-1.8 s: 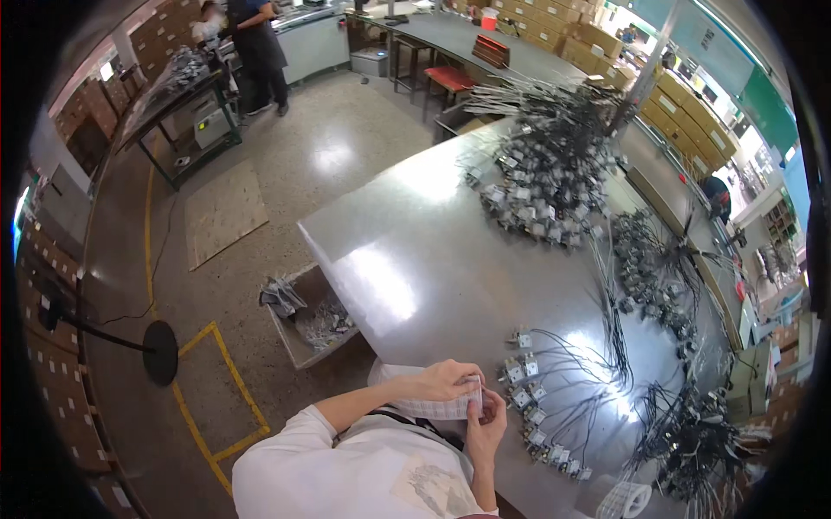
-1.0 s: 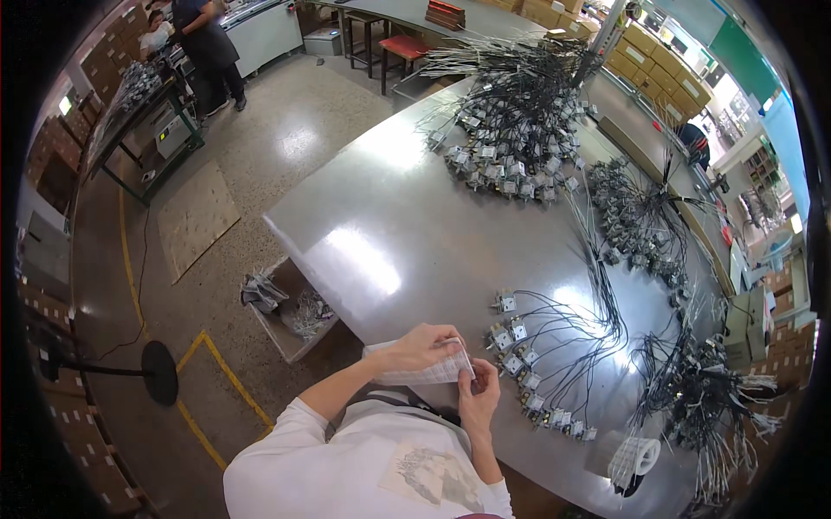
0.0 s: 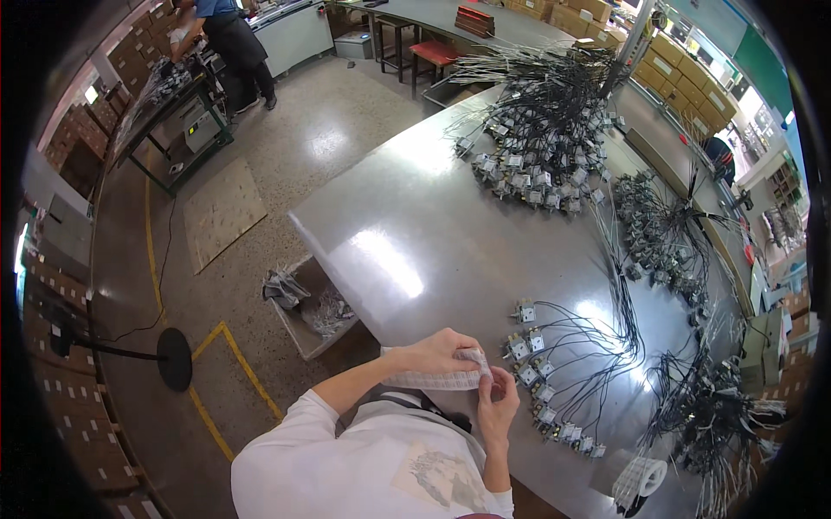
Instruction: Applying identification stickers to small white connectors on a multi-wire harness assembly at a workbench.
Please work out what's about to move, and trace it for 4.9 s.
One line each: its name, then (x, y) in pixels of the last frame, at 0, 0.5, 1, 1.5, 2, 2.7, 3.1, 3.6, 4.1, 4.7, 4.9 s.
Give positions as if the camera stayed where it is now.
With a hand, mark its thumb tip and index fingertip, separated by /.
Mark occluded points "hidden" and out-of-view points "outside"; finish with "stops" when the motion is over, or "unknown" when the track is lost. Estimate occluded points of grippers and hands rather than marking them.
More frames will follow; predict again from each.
white label sheet: (439, 378) (439, 377) (457, 369) (460, 380) (460, 384) (449, 377) (459, 379) (439, 370) (430, 371) stops
small white sticker: hidden hidden hidden (522, 346) (533, 354) (540, 357) (552, 361) (540, 352) hidden hidden hidden
left hand: (477, 370)/(480, 360) (480, 367)/(485, 358) (474, 357)/(475, 352) (477, 368)/(481, 361) (483, 371)/(478, 367) (479, 362)/(473, 357) (475, 363)/(476, 352) (334, 428)/(343, 424) (345, 475)/(368, 476) (363, 491)/(375, 490) (362, 493)/(371, 492)
right hand: (486, 376)/(489, 371) (491, 375)/(494, 372) (490, 381)/(492, 380) (486, 368)/(521, 351) (491, 374)/(529, 358) (473, 381)/(539, 360) (485, 382)/(546, 366) (484, 375)/(540, 360) (478, 373)/(533, 354) (475, 379)/(529, 358) (472, 382)/(526, 362)

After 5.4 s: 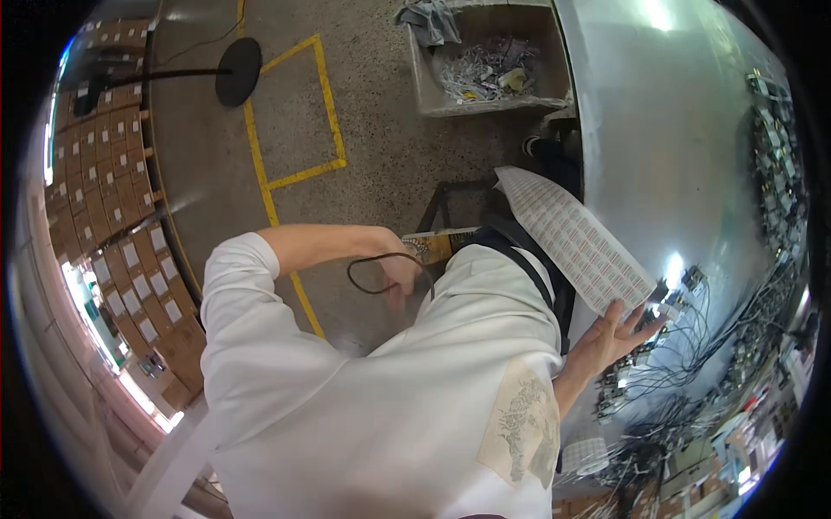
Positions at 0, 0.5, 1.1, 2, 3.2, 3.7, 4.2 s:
white label sheet: (575, 240) (577, 238) (570, 232) (570, 237) (567, 241) (569, 236) (567, 255)
left hand: (404, 298)/(396, 302) (407, 278)/(400, 287) (413, 264)/(410, 270) (424, 240)/(424, 241) (413, 247)/(407, 244) (443, 231)/(440, 230) (572, 262)/(622, 224)
right hand: (618, 303)/(660, 314) (617, 306)/(659, 310) (612, 300)/(658, 300) (608, 305)/(652, 301) (606, 306)/(647, 304) (607, 303)/(649, 300) (590, 306)/(655, 318)

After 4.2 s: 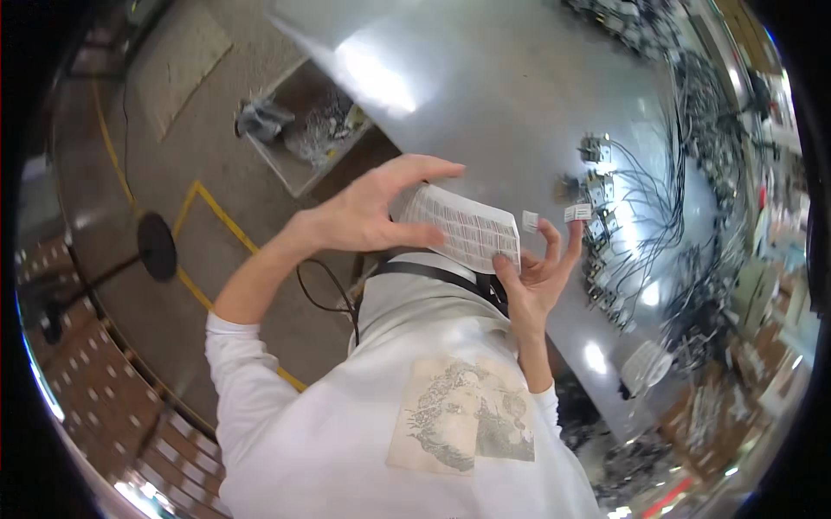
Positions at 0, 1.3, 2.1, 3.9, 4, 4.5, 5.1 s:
white label sheet: (467, 230) (467, 206) stops
small white sticker: (578, 211) (641, 231) (657, 231) (632, 203) (630, 202) (637, 217) (593, 181)
small white sticker: (530, 221) (612, 227) hidden hidden hidden hidden hidden
metal thermostat with black wire: hidden (621, 227) (602, 218) (584, 214) (584, 214) (585, 210) hidden
left hand: (434, 242)/(459, 176) (577, 251)/(581, 237) (565, 250)/(562, 235) (547, 248)/(545, 233) (546, 248)/(544, 233) (550, 249)/(551, 231) (572, 210)/(576, 190)
right hand: (499, 259)/(576, 219) (606, 246)/(644, 230) (601, 231)/(647, 231) (583, 218)/(627, 206) (580, 219)/(628, 205) (590, 213)/(640, 211) (596, 187)/(599, 190)

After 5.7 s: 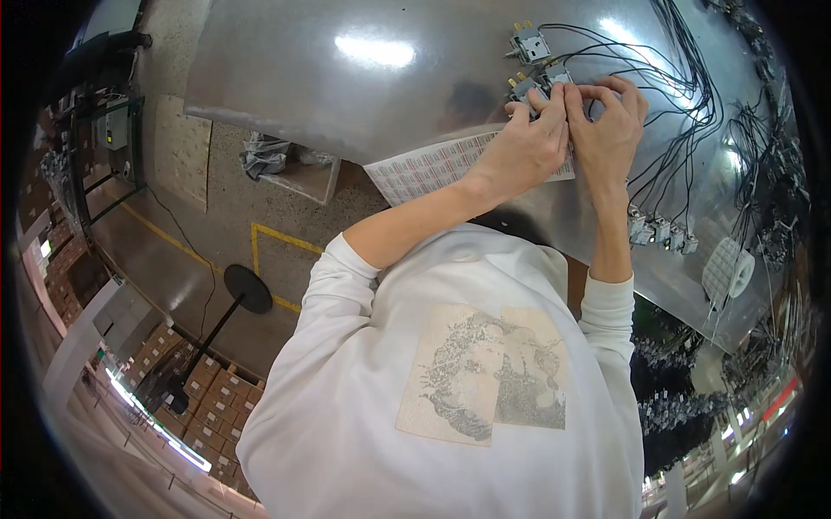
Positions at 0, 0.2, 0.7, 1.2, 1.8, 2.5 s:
white label sheet: (441, 163) (441, 163) (441, 163) (441, 163) (441, 163) (461, 149)
metal thermostat with black wire: (526, 91) (527, 93) (530, 98) (531, 101) (541, 105) (542, 98)
left hand: (549, 133)/(548, 110) (552, 134)/(548, 105) (534, 169)/(519, 150) (536, 169)/(522, 155) (539, 163)/(530, 147) (509, 100)/(501, 99)
right hand: (570, 90)/(586, 93) (599, 86)/(624, 113) (541, 99)/(543, 97) (539, 100)/(548, 95) (558, 101)/(568, 69) (527, 149)/(543, 137)

